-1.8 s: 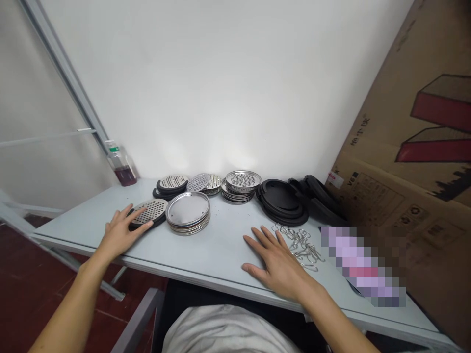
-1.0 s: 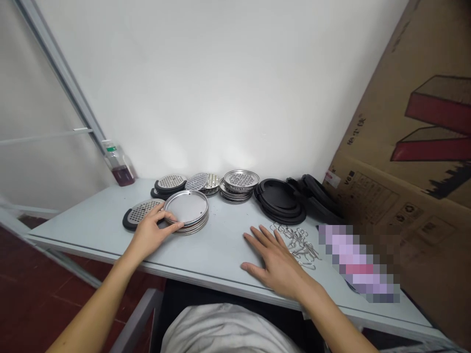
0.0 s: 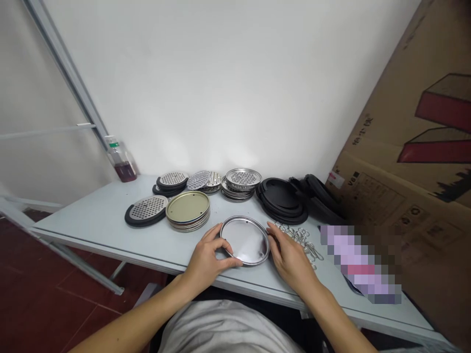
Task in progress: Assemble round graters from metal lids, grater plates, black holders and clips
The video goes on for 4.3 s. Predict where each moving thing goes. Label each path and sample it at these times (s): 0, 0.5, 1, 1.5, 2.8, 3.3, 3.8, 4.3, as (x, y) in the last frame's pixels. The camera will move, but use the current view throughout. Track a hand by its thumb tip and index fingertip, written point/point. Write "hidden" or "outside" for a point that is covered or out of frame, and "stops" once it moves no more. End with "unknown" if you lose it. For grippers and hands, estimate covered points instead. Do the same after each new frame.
flat toothed grater plate: (199, 180) (199, 180) (199, 180) (199, 180) (203, 177) (217, 176) (240, 231) (237, 237)
left hand: (242, 263)/(231, 254) (243, 269)/(236, 226) (240, 271)/(242, 231) (240, 269)/(240, 232) (209, 185)/(202, 180) (222, 193)/(217, 184) (244, 251)/(241, 237) (239, 253)/(240, 237)
right hand: (270, 238)/(266, 224) (266, 240)/(260, 228) (254, 261)/(257, 235) (252, 266)/(256, 237) (252, 265)/(256, 237) (253, 264)/(261, 223) stops

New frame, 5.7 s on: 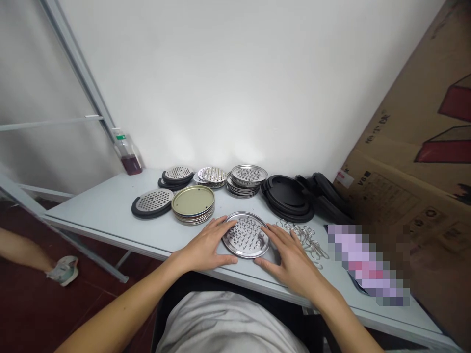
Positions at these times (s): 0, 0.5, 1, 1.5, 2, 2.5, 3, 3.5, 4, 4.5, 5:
left hand: (236, 263)/(236, 222) (235, 242)/(238, 220) (231, 240)/(250, 225) (238, 243)/(239, 233) (235, 256)/(245, 228) (236, 250)/(246, 224) (234, 242)/(246, 230) (231, 241)/(240, 227) (231, 235)/(240, 226) (235, 241)/(241, 228) (235, 265)/(240, 240)
right hand: (259, 258)/(260, 229) (258, 258)/(261, 227) (259, 258)/(260, 228) (267, 253)/(262, 225) (259, 257)/(260, 227) (259, 256)/(261, 227) (260, 255)/(259, 230) (250, 262)/(239, 255) (249, 261)/(238, 255) (264, 248)/(259, 224) (255, 260)/(254, 230)

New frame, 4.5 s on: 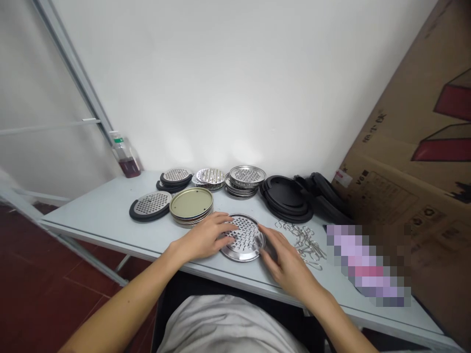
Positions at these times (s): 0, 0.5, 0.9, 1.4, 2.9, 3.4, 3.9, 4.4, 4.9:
round silver metal lid: (242, 238) (240, 238) (242, 244) (243, 250) (242, 249) (242, 248) (242, 243) stops
flat toothed grater plate: (242, 236) (239, 237) (241, 243) (242, 248) (243, 247) (243, 245) (242, 241) stops
left hand: (233, 243)/(239, 230) (234, 267)/(239, 242) (232, 275)/(238, 249) (240, 231)/(242, 225) (236, 226)/(244, 225) (233, 276)/(230, 224) (234, 271)/(231, 222) (235, 270)/(230, 220) (235, 272)/(230, 228)
right hand: (263, 250)/(257, 225) (254, 262)/(253, 231) (252, 270)/(252, 229) (249, 281)/(248, 232) (248, 280)/(246, 233) (251, 277)/(254, 228) (253, 270)/(256, 225) stops

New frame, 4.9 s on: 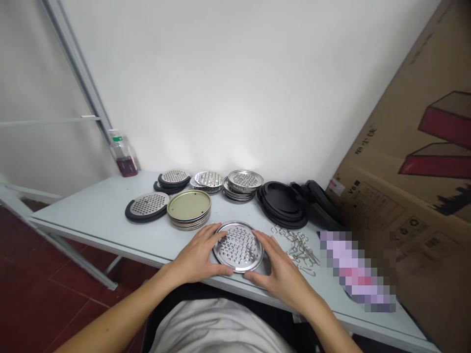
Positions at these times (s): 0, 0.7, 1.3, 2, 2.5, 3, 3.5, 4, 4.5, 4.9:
round silver metal lid: (238, 247) (240, 266) (240, 266) (240, 266) (240, 266) (240, 266) hidden hidden hidden hidden
rimmed perforated metal cover: (245, 178) (245, 178) (245, 177) (254, 241) (250, 228) (243, 241) (242, 244) stops
left hand: (232, 276)/(227, 232) (244, 190)/(238, 181) (243, 184)/(238, 182) (228, 247)/(223, 240) (223, 230)/(223, 228) (221, 234)/(215, 243) (222, 239)/(213, 243) (224, 272)/(224, 224) (226, 271)/(227, 228) (227, 270)/(226, 227)
right hand: (249, 272)/(252, 230) (248, 273)/(251, 236) (250, 272)/(254, 242) (278, 250)/(282, 227) (281, 243)/(281, 227) (262, 247)/(261, 239) (259, 250)/(262, 236) (251, 272)/(257, 233) stops

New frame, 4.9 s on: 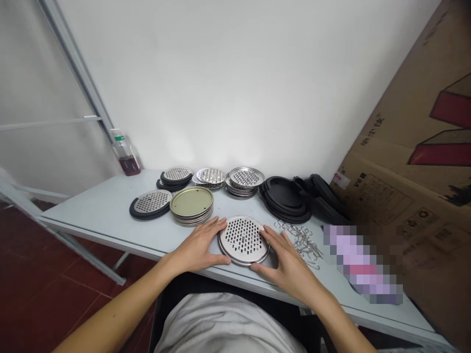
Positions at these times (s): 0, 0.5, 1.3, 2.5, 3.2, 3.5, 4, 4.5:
rimmed perforated metal cover: (244, 239) (244, 239) (244, 238) (242, 238) (242, 238) (242, 238) (242, 238) (250, 254)
round black holder: (283, 192) (283, 192) (283, 192) (284, 193) (283, 207) (267, 228) (251, 229) (243, 227)
right hand: (254, 265)/(258, 230) (254, 265)/(258, 230) (254, 264)/(257, 232) (290, 213)/(284, 203) (289, 221)/(284, 212) (278, 244)/(268, 233) (268, 251)/(263, 240) (272, 238)/(269, 229)

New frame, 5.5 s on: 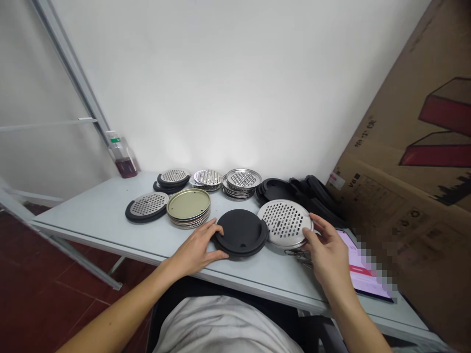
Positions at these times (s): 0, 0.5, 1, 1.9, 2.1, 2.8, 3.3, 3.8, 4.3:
rimmed perforated metal cover: (284, 222) (294, 213) (288, 214) (257, 238) (253, 239) (248, 241) (245, 241) (245, 242) (247, 227)
round black holder: (240, 231) (241, 238) (243, 235) (233, 249) (231, 249) (229, 252) (229, 252) (230, 252) (235, 239)
left hand: (226, 255)/(223, 237) (228, 265)/(231, 233) (220, 252)/(237, 249) (235, 269)/(232, 227) (232, 268)/(235, 233) (230, 271)/(231, 237) (232, 272)/(229, 239) (234, 274)/(233, 233) (233, 248)/(232, 228)
right hand: (303, 225)/(307, 215) (310, 226)/(323, 213) (304, 225)/(313, 213) (269, 249)/(271, 230) (265, 255)/(268, 232) (266, 260)/(265, 230) (263, 260)/(263, 232) (263, 269)/(262, 231) (269, 255)/(275, 219)

